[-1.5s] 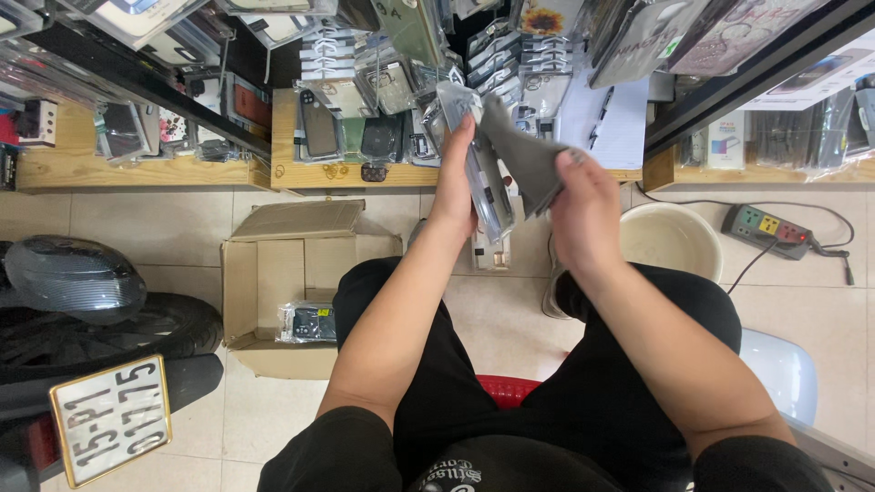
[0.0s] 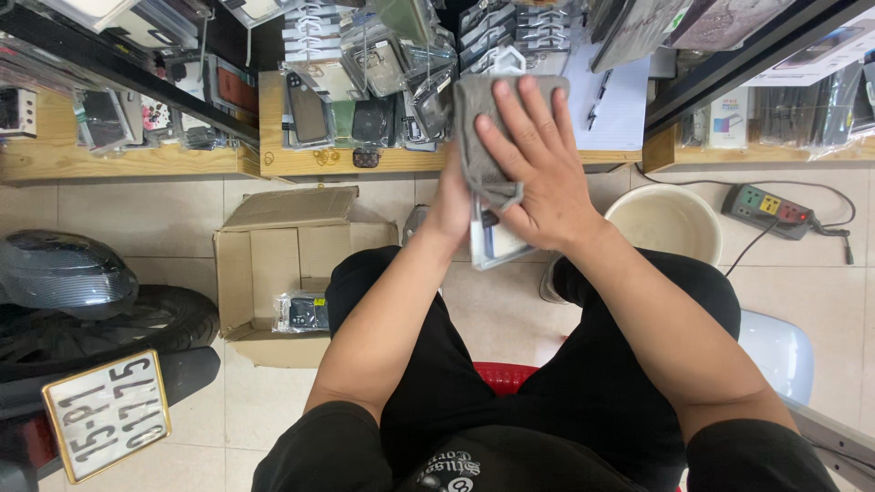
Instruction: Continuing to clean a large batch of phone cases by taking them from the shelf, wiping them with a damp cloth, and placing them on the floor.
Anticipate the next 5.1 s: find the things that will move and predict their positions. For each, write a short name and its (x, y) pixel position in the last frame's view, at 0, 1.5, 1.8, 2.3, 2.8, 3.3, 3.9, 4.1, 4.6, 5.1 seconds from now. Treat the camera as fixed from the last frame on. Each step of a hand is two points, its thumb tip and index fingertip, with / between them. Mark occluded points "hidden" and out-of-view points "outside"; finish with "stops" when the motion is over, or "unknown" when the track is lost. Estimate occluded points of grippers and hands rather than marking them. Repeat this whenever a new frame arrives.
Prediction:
phone case in clear IRIS package: (502, 167) (523, 206) (476, 160) (416, 142) (516, 201) (515, 202) (435, 153) (415, 144) (395, 146) (444, 174)
gray cleaning cloth: (503, 134) (534, 147) (480, 198) (461, 238) (515, 147) (515, 152) (450, 225) (447, 234) (518, 202) (543, 188)
left hand: (468, 129)/(523, 112) (482, 173)/(522, 147) (417, 138)/(499, 123) (335, 112)/(427, 75) (443, 126)/(513, 121) (431, 130)/(509, 123) (365, 116)/(451, 89) (333, 117)/(425, 85) (301, 170)/(333, 93) (508, 215)/(421, 133)
right hand: (491, 205)/(478, 128) (509, 219)/(506, 156) (464, 267)/(433, 220) (490, 306)/(437, 257) (506, 229)/(499, 140) (497, 214)/(489, 149) (463, 305)/(416, 243) (467, 320)/(414, 253) (536, 191)/(508, 171) (567, 169)/(515, 155)

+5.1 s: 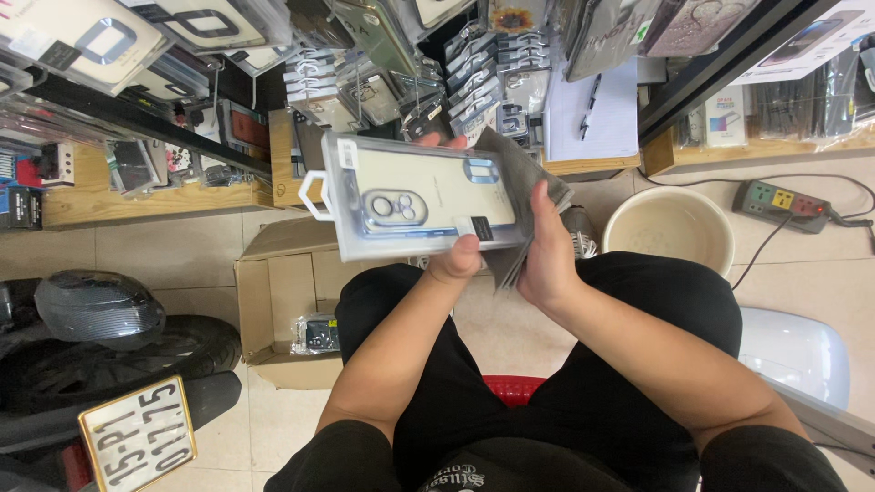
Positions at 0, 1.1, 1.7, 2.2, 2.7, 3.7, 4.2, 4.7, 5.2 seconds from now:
phone case in clear IRIS package: (424, 197) (390, 221) (354, 176) (409, 190) (412, 197) (484, 164) (539, 215) (454, 145) (523, 201)
gray cleaning cloth: (522, 202) (503, 240) (497, 224) (466, 209) (459, 214) (482, 201) (578, 99) (453, 231) (524, 130)
left hand: (487, 231)/(401, 160) (419, 226)/(351, 154) (349, 191)/(357, 153) (365, 189)/(430, 156) (372, 193)/(429, 163) (459, 168)/(514, 157) (524, 223)/(563, 210) (423, 127)/(481, 122) (511, 197)/(538, 167)
right hand: (540, 183)/(495, 173) (526, 217)/(485, 210) (513, 243)/(506, 210) (453, 269)/(445, 207) (458, 268)/(437, 214) (462, 270)/(451, 194) (581, 127)/(562, 81) (448, 298)/(426, 232) (522, 178)/(516, 114)

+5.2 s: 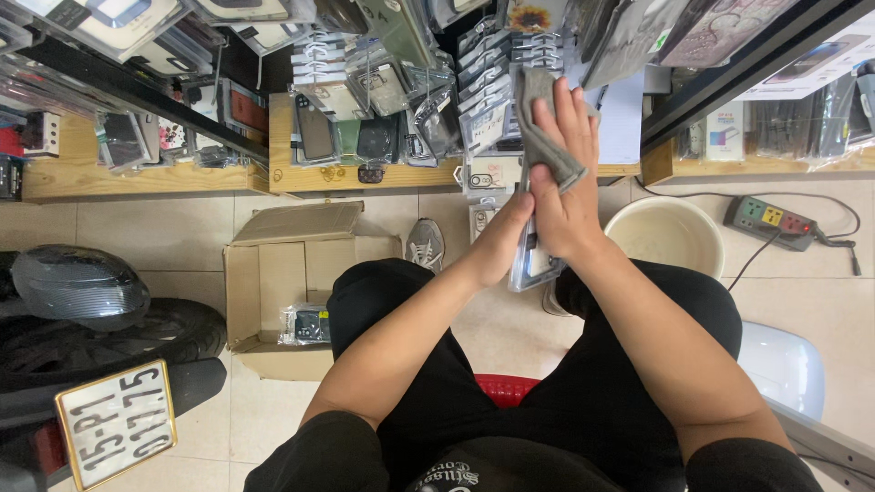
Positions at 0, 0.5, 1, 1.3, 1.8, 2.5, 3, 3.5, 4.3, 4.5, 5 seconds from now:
phone case in clear IRIS package: (536, 198) (545, 203) (509, 183) (479, 157) (476, 151) (492, 173) (427, 133) (443, 129) (534, 211) (506, 176) (485, 171)
gray cleaning cloth: (547, 126) (613, 91) (580, 136) (531, 204) (589, 173) (565, 164) (546, 233) (572, 153) (561, 124) (581, 123) (486, 200)
left hand: (526, 193)/(552, 165) (521, 203)/(556, 184) (476, 166)/(474, 116) (447, 149)/(444, 105) (435, 153)/(425, 112) (443, 162)/(430, 116) (388, 143)/(374, 116) (411, 120)/(421, 114) (520, 190)/(549, 164) (478, 152)/(536, 147) (461, 151)/(504, 148)
right hand: (541, 173)/(539, 109) (625, 104)/(612, 105) (597, 180)/(575, 101) (563, 264)/(506, 191) (664, 185)/(615, 153) (594, 192)/(544, 142) (567, 229)/(519, 199) (592, 195)/(567, 163) (565, 160)/(573, 86) (599, 129)/(617, 131) (470, 263)/(455, 196)

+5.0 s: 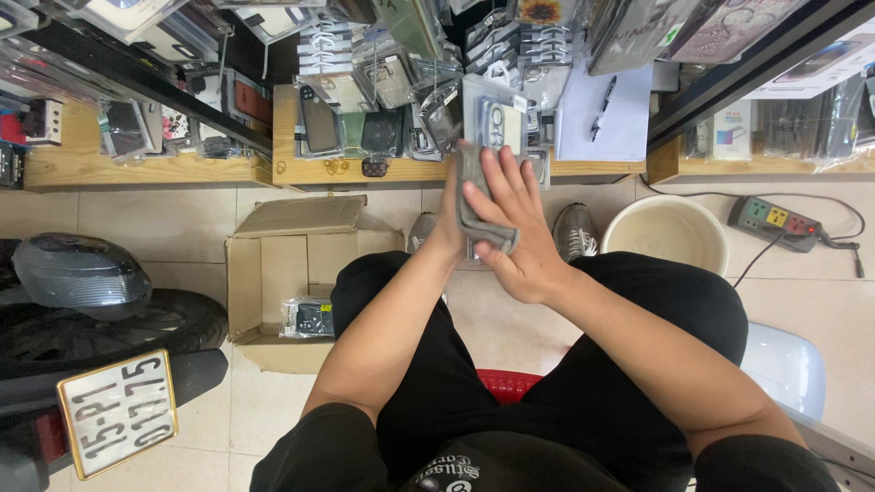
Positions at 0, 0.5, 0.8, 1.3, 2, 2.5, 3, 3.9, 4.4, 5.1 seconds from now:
phone case in clear IRIS package: (492, 167) (540, 217) (508, 169) (491, 166) (500, 174) (495, 182) (528, 201) (461, 147) (442, 142) (496, 162)
gray cleaning cloth: (495, 194) (595, 114) (579, 157) (503, 228) (567, 165) (517, 198) (588, 128) (480, 241) (518, 222) (502, 174)
left hand: (469, 145)/(511, 143) (537, 203)/(564, 162) (492, 143)/(485, 110) (481, 140)/(469, 114) (498, 140)/(481, 118) (494, 155)/(478, 117) (534, 180)/(504, 129) (446, 123)/(450, 123) (429, 116)/(461, 121) (452, 138)/(503, 134)
right hand: (478, 257)/(464, 190) (600, 136)/(598, 82) (610, 179)/(576, 132) (526, 280)/(480, 225) (583, 203)/(557, 160) (534, 252)/(501, 198) (608, 153)/(580, 107) (488, 304)/(458, 251) (569, 202)/(521, 203) (471, 241)/(462, 173)

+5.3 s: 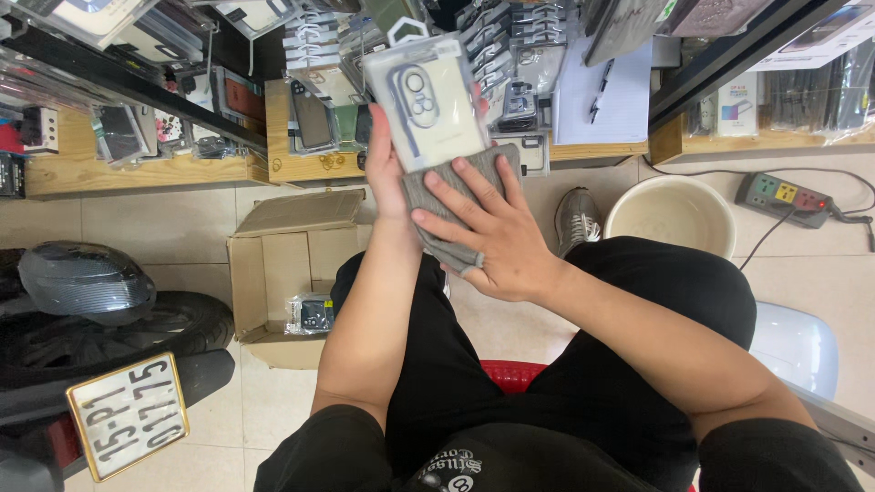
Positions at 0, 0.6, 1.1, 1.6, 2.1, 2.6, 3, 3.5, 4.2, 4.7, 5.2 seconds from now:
phone case in clear IRIS package: (436, 134) (388, 141) (410, 145) (450, 122) (459, 161) (509, 200) (449, 159) (406, 144) (503, 201) (446, 163) (406, 146)
gray cleaning cloth: (458, 205) (491, 227) (534, 183) (549, 153) (574, 142) (511, 149) (455, 200) (502, 208) (502, 158) (461, 216) (482, 230)
left hand: (375, 114)/(451, 86) (351, 167)/(356, 112) (359, 180)/(362, 102) (412, 118)/(365, 102) (426, 148)/(477, 90) (459, 146)/(507, 124) (376, 119)/(445, 86) (325, 106)/(402, 70) (449, 147)/(495, 126) (362, 117)/(448, 82) (318, 110)/(411, 71)
right hand: (441, 267)/(416, 220) (523, 207)/(481, 195) (570, 156)/(536, 149) (516, 171)/(519, 137) (617, 136)/(605, 130) (478, 228)/(483, 138) (439, 276)/(420, 207) (502, 224)/(469, 188) (477, 236)/(459, 165) (440, 288)/(414, 239) (536, 253)/(501, 240)

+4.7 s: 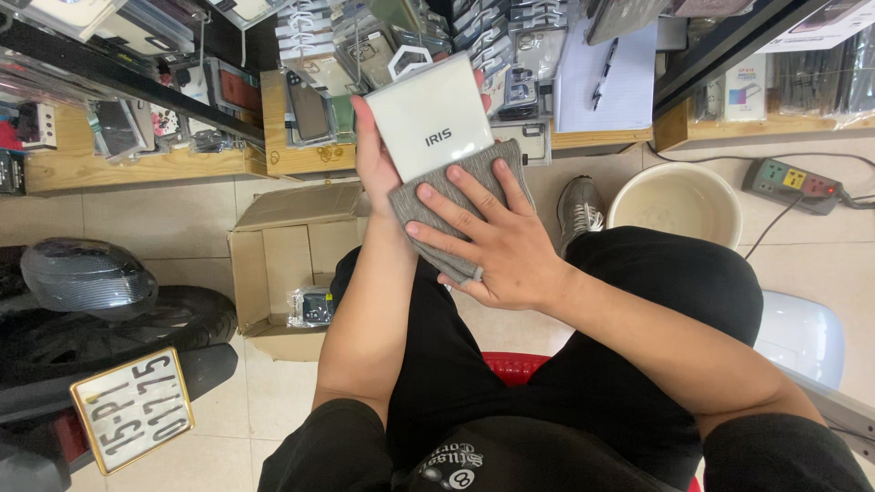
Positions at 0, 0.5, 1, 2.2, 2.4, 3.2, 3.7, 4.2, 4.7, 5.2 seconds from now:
phone case in clear IRIS package: (442, 153) (400, 136) (507, 194) (420, 143) (493, 179) (402, 134) (375, 124) (387, 136) (455, 156) (536, 151)
gray cleaning cloth: (458, 208) (480, 221) (507, 126) (563, 134) (575, 116) (518, 180) (500, 212) (478, 223) (522, 152) (612, 140)
left hand: (353, 106)/(443, 67) (307, 99)/(403, 56) (443, 130)/(501, 103) (357, 93)/(426, 80) (410, 111)/(474, 106) (298, 110)/(392, 47) (278, 180)/(274, 93) (310, 209)/(290, 111) (434, 228)/(408, 96) (560, 238)/(520, 107)
right hand: (437, 282)/(410, 232) (535, 245)/(500, 231) (496, 205)/(475, 129) (609, 135)/(597, 121) (605, 132)/(592, 90) (534, 170)/(491, 138) (524, 198)/(494, 186) (500, 218)/(488, 181) (549, 130)/(549, 144) (689, 150)/(613, 102)

